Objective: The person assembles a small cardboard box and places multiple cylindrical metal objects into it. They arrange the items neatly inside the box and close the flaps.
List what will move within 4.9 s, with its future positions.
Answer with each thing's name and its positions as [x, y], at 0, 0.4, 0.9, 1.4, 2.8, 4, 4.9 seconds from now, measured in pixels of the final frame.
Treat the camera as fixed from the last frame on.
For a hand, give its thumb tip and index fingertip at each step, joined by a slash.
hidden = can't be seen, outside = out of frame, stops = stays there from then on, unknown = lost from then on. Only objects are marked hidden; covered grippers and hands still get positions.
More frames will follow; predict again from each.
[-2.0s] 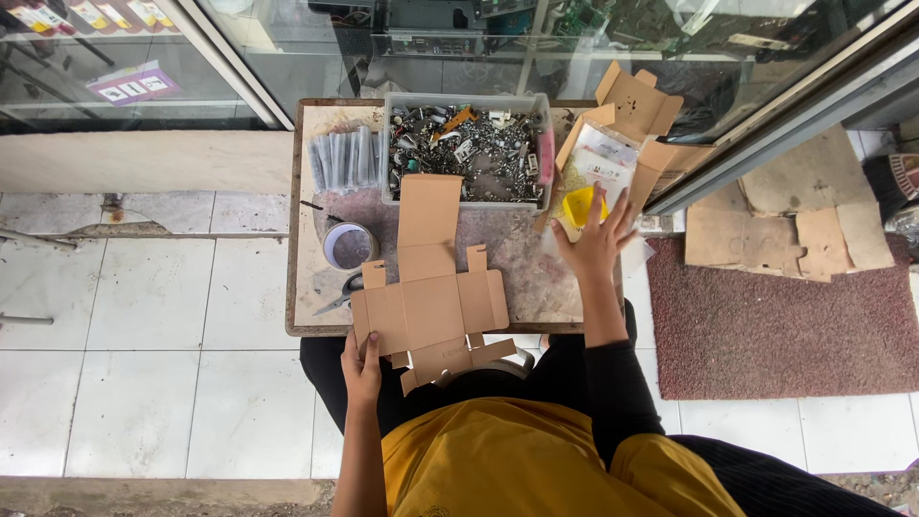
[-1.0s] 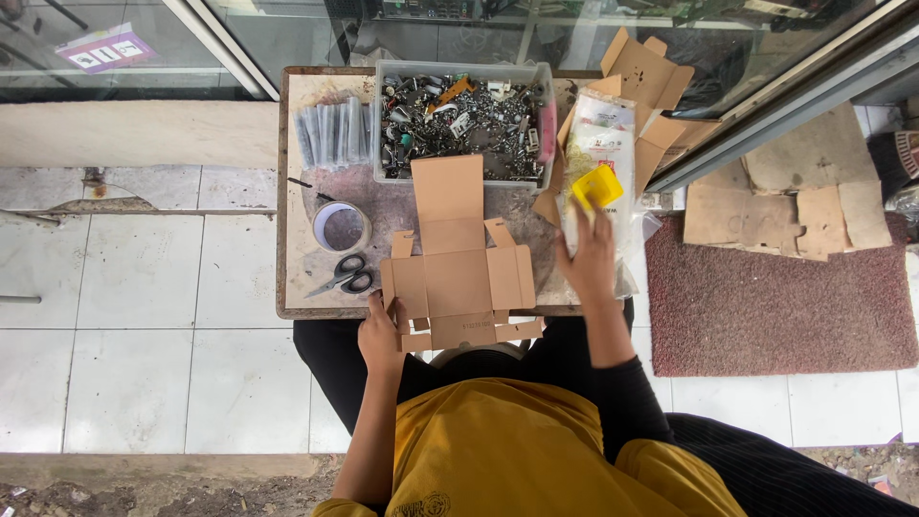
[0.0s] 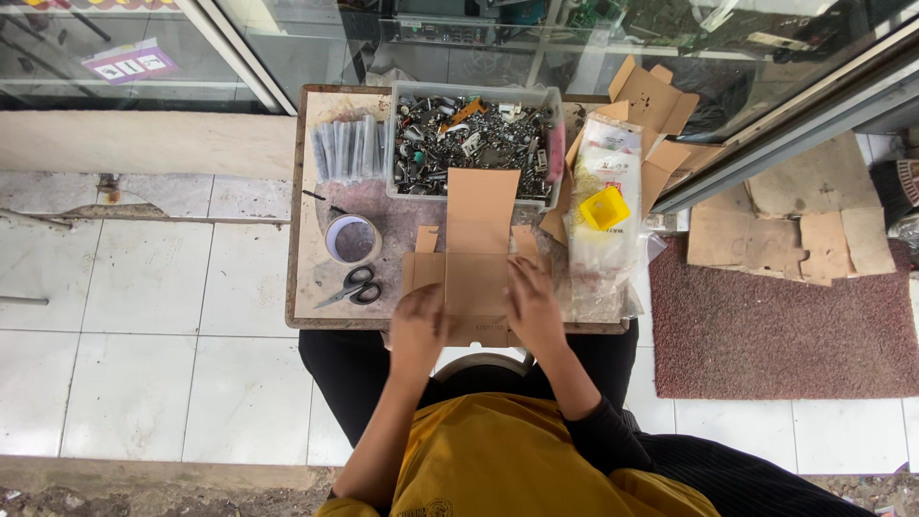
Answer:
left hand: [439, 305]/[439, 282] [422, 295]/[400, 266] [429, 286]/[424, 264] [452, 259]/[446, 236] [477, 258]/[470, 244] [480, 250]/[471, 249] [463, 284]/[449, 276]
right hand: [510, 287]/[509, 264] [532, 257]/[558, 226] [524, 247]/[518, 240] [510, 251]/[503, 248] [504, 251]/[500, 251] [504, 252]/[498, 250] [497, 282]/[508, 270]

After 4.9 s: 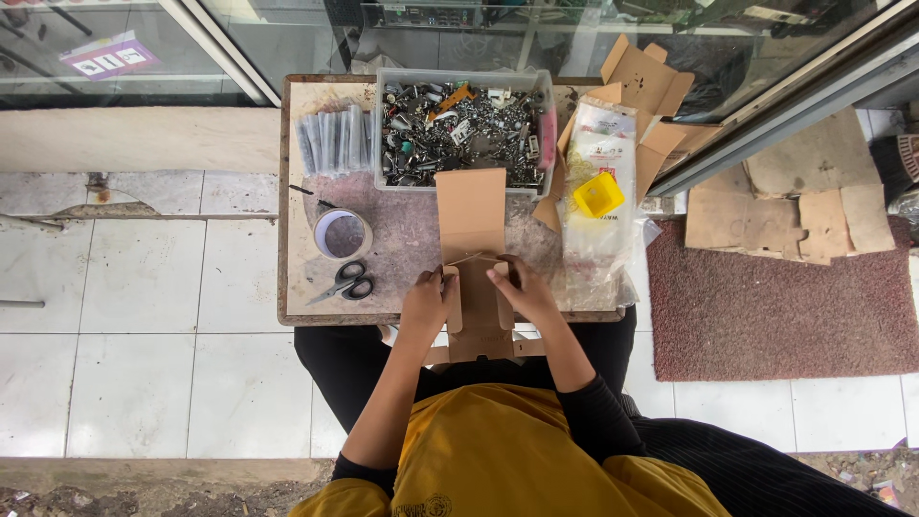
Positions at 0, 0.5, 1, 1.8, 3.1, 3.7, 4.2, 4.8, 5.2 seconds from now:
small brown cardboard box: [475, 284] [475, 285] [482, 283] [481, 277] [480, 269] stops
left hand: [455, 277]/[440, 269] [464, 284]/[435, 259] [467, 271]/[474, 261] [463, 269]/[449, 245] [473, 274]/[431, 244] [443, 274]/[444, 280] [448, 269]/[436, 259] [454, 305]/[452, 298] [461, 305]/[457, 290]
right hand: [488, 274]/[499, 261] [489, 272]/[501, 258] [495, 267]/[492, 260] [489, 248]/[484, 243] [492, 266]/[507, 223] [531, 256]/[532, 239] [525, 261]/[537, 244] [507, 307]/[512, 304] [529, 314]/[519, 306]

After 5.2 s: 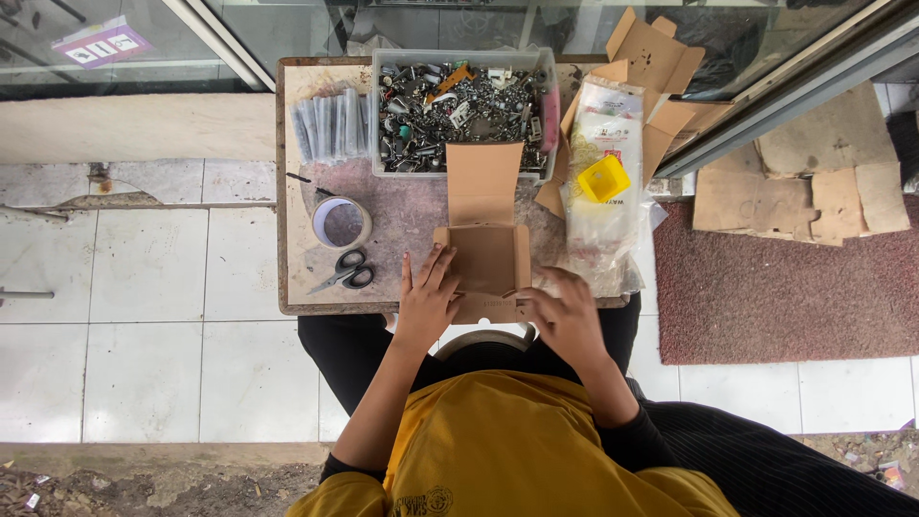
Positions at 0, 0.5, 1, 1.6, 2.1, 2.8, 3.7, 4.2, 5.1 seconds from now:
small brown cardboard box: [482, 256] [481, 258] [488, 258] [493, 258] [495, 257] [492, 257] [496, 257] [504, 261] [485, 269]
left hand: [463, 293]/[458, 278] [451, 330]/[431, 328] [453, 318]/[451, 318] [452, 294]/[448, 297] [456, 289]/[450, 291] [445, 286]/[442, 287] [445, 280]/[441, 290] [446, 282]/[447, 285] [421, 251]/[422, 249]
right hand: [531, 301]/[521, 293] [539, 331]/[548, 307] [524, 324]/[526, 302] [469, 258]/[437, 254] [471, 261]/[442, 249] [467, 250]/[443, 245] [476, 264]/[443, 232] [458, 289]/[460, 293] [453, 268]/[447, 258]

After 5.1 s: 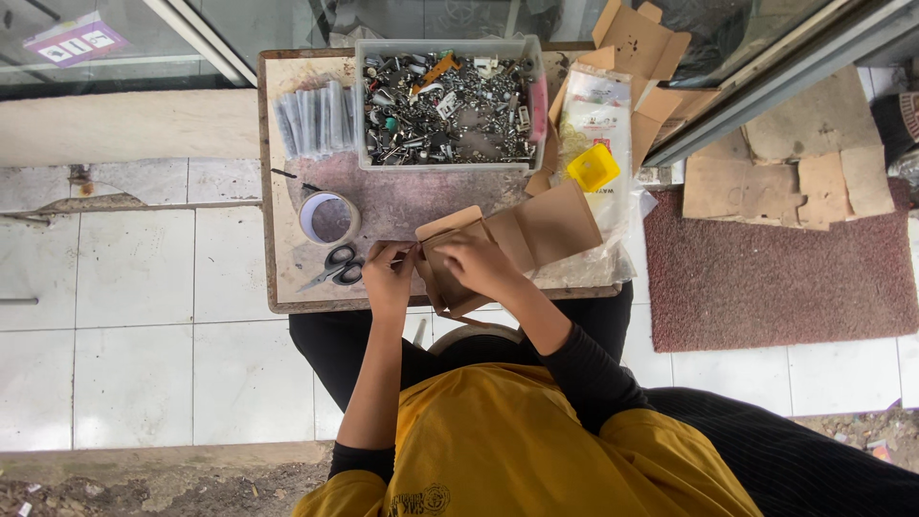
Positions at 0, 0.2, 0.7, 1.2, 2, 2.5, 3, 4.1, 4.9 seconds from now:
small brown cardboard box: [477, 261] [477, 256] [478, 256] [478, 256] [470, 262] [470, 261] [468, 250] [466, 252] [469, 242]
left hand: [412, 245]/[413, 243] [417, 248]/[408, 241] [433, 239]/[416, 246] [428, 239]/[418, 245] [424, 238]/[414, 227] [432, 232]/[420, 228] [414, 261]/[408, 258] [404, 269]/[409, 267] [414, 252]/[407, 258]
right hand: [444, 261]/[437, 251] [448, 235]/[447, 228] [428, 234]/[431, 223] [437, 233]/[440, 227] [444, 230]/[442, 219] [456, 221]/[450, 189] [426, 265]/[432, 234] [430, 281]/[430, 283] [445, 276]/[444, 278]

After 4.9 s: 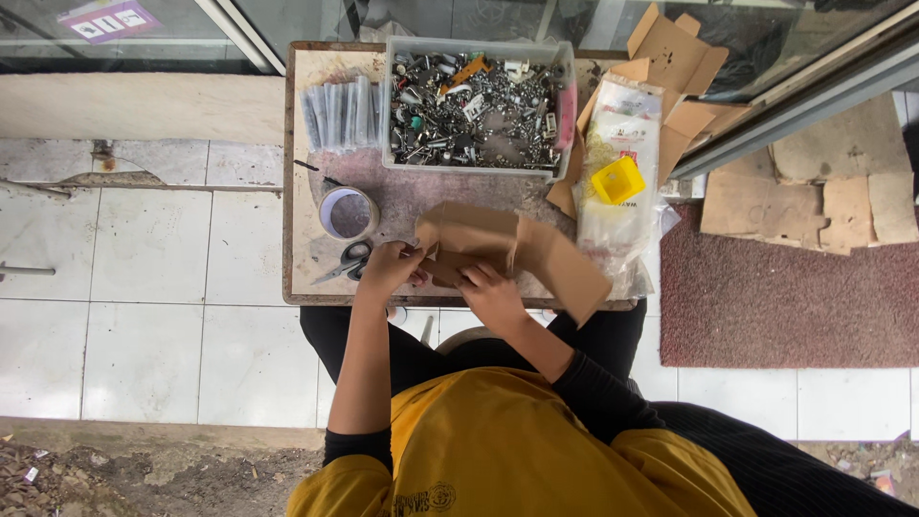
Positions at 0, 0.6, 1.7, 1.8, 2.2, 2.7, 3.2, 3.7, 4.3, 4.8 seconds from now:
small brown cardboard box: [488, 247] [486, 227] [483, 218] [483, 218] [490, 226] stops
left hand: [433, 255]/[425, 260] [435, 260]/[430, 264] [461, 247]/[415, 227] [457, 253]/[416, 227] [454, 242]/[428, 224] [463, 243]/[408, 219] [457, 252]/[416, 222] [455, 253]/[442, 225] [472, 209]/[436, 185] [449, 205]/[452, 201]
right hand: [462, 280]/[461, 283] [471, 271]/[458, 268] [470, 247]/[450, 237] [473, 241]/[453, 231] [449, 248]/[445, 235] [460, 243]/[461, 245] [471, 249]/[465, 251] [469, 254]/[458, 252] [474, 197]/[479, 181] [483, 199]/[489, 196]

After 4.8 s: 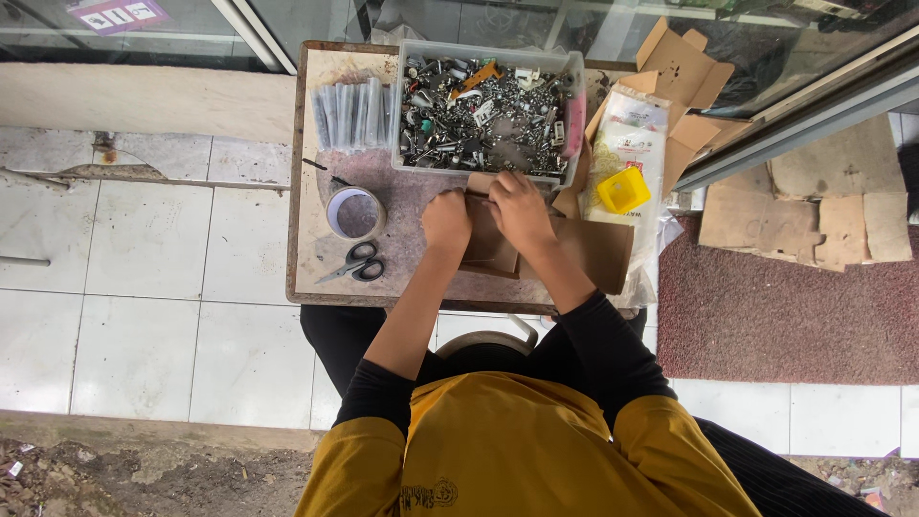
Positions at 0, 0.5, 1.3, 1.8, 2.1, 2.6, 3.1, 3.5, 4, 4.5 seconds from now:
small brown cardboard box: [500, 236] [500, 239] [493, 236] [494, 255] [505, 265] [505, 304] [482, 256] stops
left hand: [455, 209]/[458, 205] [463, 215]/[456, 196] [483, 284]/[483, 277] [503, 298]/[499, 301] [481, 261]/[452, 217] [456, 306]/[445, 311] [449, 283]/[442, 294] [455, 281]/[439, 241] [458, 279]/[440, 228] [467, 238]/[467, 229]
right hand: [490, 205]/[496, 201] [492, 206]/[495, 201] [520, 209]/[515, 207] [520, 287]/[516, 306] [525, 306]/[520, 324] [538, 336]/[538, 363] [512, 278]/[535, 252] [518, 274]/[533, 256] [512, 270]/[535, 253] [501, 230]/[492, 227]

